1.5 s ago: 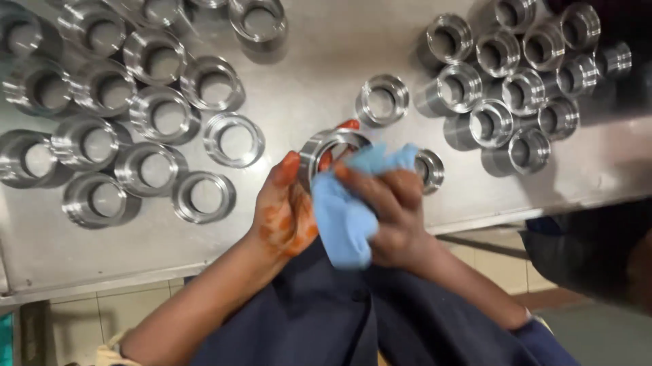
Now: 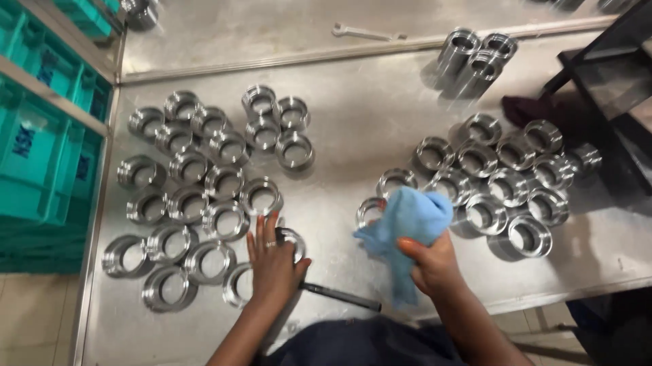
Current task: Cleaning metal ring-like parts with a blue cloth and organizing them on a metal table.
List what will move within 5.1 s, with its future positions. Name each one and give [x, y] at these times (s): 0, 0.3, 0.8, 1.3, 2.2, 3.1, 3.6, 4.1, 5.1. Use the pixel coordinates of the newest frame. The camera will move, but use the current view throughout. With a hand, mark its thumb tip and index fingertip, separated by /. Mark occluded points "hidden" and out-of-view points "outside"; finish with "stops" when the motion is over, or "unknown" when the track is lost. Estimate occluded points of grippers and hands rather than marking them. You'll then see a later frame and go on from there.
blue cloth: [405, 232] [377, 262] [408, 239] [412, 321] [471, 269] [409, 344] [423, 314] [414, 350] [410, 295]
shiny metal ring: [286, 247] [359, 263] [381, 275] [361, 288] [385, 266] [400, 288] stops
shiny metal ring: [242, 285] [242, 285] [242, 285] [242, 285] [242, 285] outside outside outside [362, 231]
left hand: [305, 262]/[288, 254] [373, 285]/[370, 244] [383, 310]/[389, 262] [322, 283]/[364, 261] [388, 282]/[392, 270] outside/[406, 326] outside/[406, 347] [317, 342]/[357, 288] [365, 219]/[361, 209]
right hand: [402, 241]/[401, 204] [359, 279]/[354, 260] [381, 262]/[380, 238] [380, 336]/[397, 313] [497, 290]/[475, 236] [375, 356]/[379, 340] [393, 342]/[398, 311] [381, 365]/[396, 325] [410, 301]/[410, 264]

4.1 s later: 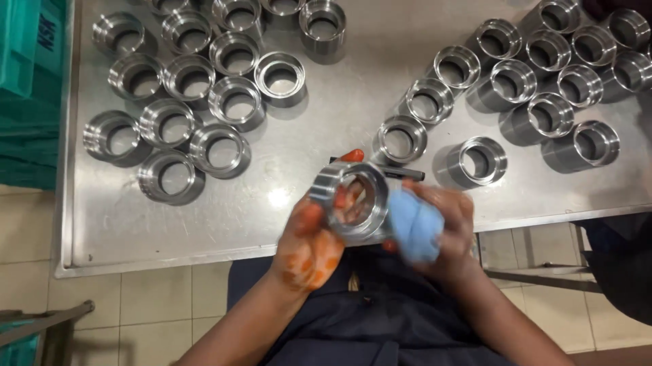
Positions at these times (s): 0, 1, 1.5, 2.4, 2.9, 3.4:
blue cloth: [415, 226] [412, 183] [419, 180] [397, 191] [442, 216] [413, 193]
shiny metal ring: [351, 200] [366, 76] [416, 79] stops
shiny metal ring: [280, 78] [280, 78] [292, 106] [414, 213] [398, 195] [424, 183]
left hand: [310, 201]/[356, 164] [367, 113]/[362, 103] [309, 139]/[292, 126] [414, 261]/[418, 206] [377, 231]/[387, 196] [421, 261]/[420, 216]
right hand: [378, 242]/[397, 200] [412, 186]/[414, 153] [425, 190]/[413, 156] [399, 217]/[399, 200] [384, 263]/[405, 201] [476, 180]/[399, 171]

